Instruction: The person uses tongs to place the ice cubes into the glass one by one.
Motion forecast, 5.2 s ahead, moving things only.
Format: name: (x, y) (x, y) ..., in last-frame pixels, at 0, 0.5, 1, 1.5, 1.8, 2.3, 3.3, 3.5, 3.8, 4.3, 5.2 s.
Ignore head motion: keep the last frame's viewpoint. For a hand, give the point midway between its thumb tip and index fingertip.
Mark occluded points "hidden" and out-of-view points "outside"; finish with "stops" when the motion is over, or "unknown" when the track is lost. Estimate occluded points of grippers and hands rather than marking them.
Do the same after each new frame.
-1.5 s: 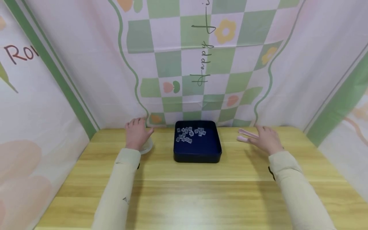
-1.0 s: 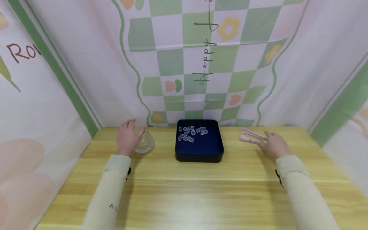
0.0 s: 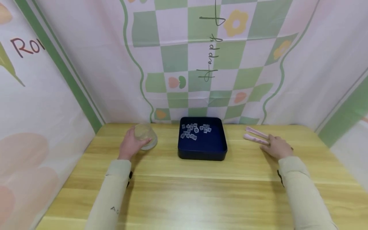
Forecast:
clear drinking glass: (145, 136) (147, 136) (148, 136) (149, 136) (149, 136) (153, 137) (165, 138) stops
pink tongs: (259, 137) (259, 139) (260, 139) (260, 124) (248, 119) (225, 124) (210, 136) (208, 137) (205, 138) stops
left hand: (149, 133) (152, 133) (154, 133) (156, 134) (156, 134) (160, 134) (172, 136) stops
right hand: (272, 141) (271, 142) (273, 144) (271, 129) (261, 123) (239, 127) (224, 138) (222, 138) (219, 139) stops

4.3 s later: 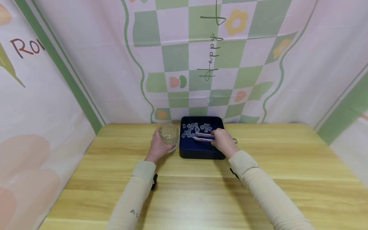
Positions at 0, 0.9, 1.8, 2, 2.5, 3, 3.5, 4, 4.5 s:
pink tongs: (206, 137) (207, 138) (208, 127) (205, 125) (190, 128) (184, 132) (184, 132) (184, 132) (191, 126)
small clear ice cube: (194, 136) (195, 136) (195, 125) (191, 123) (177, 125) (171, 130) (170, 131) hidden hidden
right hand: (219, 138) (219, 139) (221, 130) (218, 127) (203, 129) (197, 134) (197, 134) (197, 134) (204, 129)

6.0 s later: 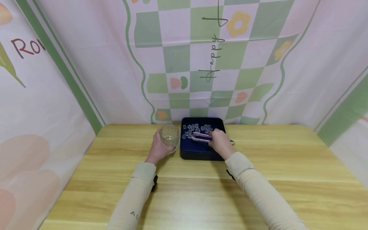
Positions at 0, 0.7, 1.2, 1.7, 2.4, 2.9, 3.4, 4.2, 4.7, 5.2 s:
pink tongs: (204, 137) (204, 138) (204, 138) (206, 134) (206, 125) (192, 128) (186, 134) (185, 134) (186, 133) (197, 127)
small clear ice cube: (193, 136) (193, 136) (193, 136) (195, 132) (193, 121) (178, 124) (172, 131) (172, 132) hidden hidden
right hand: (217, 139) (216, 139) (216, 139) (219, 135) (220, 128) (206, 130) (199, 136) (199, 137) (200, 136) (210, 130)

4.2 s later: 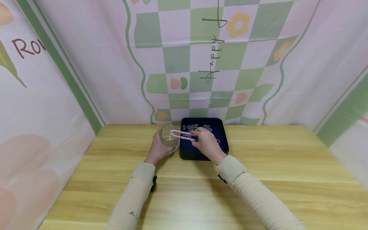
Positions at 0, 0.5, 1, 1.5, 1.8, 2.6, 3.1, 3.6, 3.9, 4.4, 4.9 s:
pink tongs: (185, 135) (186, 133) (197, 128) (203, 129) (203, 130) (205, 132) (205, 133) (204, 133) (204, 134) (204, 135) (206, 131)
right hand: (198, 138) (199, 136) (210, 130) (215, 132) (217, 134) (217, 136) (218, 139) (216, 138) (216, 137) (217, 137) (220, 134)

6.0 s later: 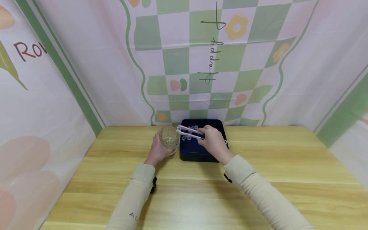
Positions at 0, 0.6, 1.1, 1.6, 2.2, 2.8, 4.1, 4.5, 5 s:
pink tongs: (191, 132) (184, 137) (184, 138) (185, 134) (198, 133) (199, 138) (198, 140) (198, 140) (201, 136)
small clear ice cube: (178, 128) (171, 134) (171, 135) hidden hidden hidden hidden hidden hidden
right hand: (205, 136) (198, 140) (197, 141) (199, 138) (211, 136) (212, 140) (211, 141) (211, 141) (214, 137)

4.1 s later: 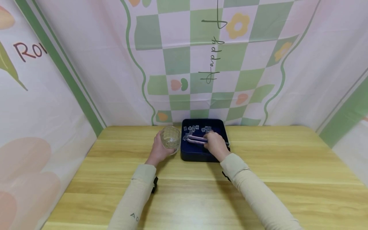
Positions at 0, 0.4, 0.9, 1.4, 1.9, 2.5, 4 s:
pink tongs: (199, 140) (199, 140) (202, 136) (201, 130) (194, 130) (186, 137) (216, 130)
small clear ice cube: (189, 138) (189, 138) (190, 133) (189, 126) (180, 126) (173, 135) hidden
right hand: (212, 141) (212, 141) (215, 137) (215, 133) (207, 133) (200, 139) (229, 134)

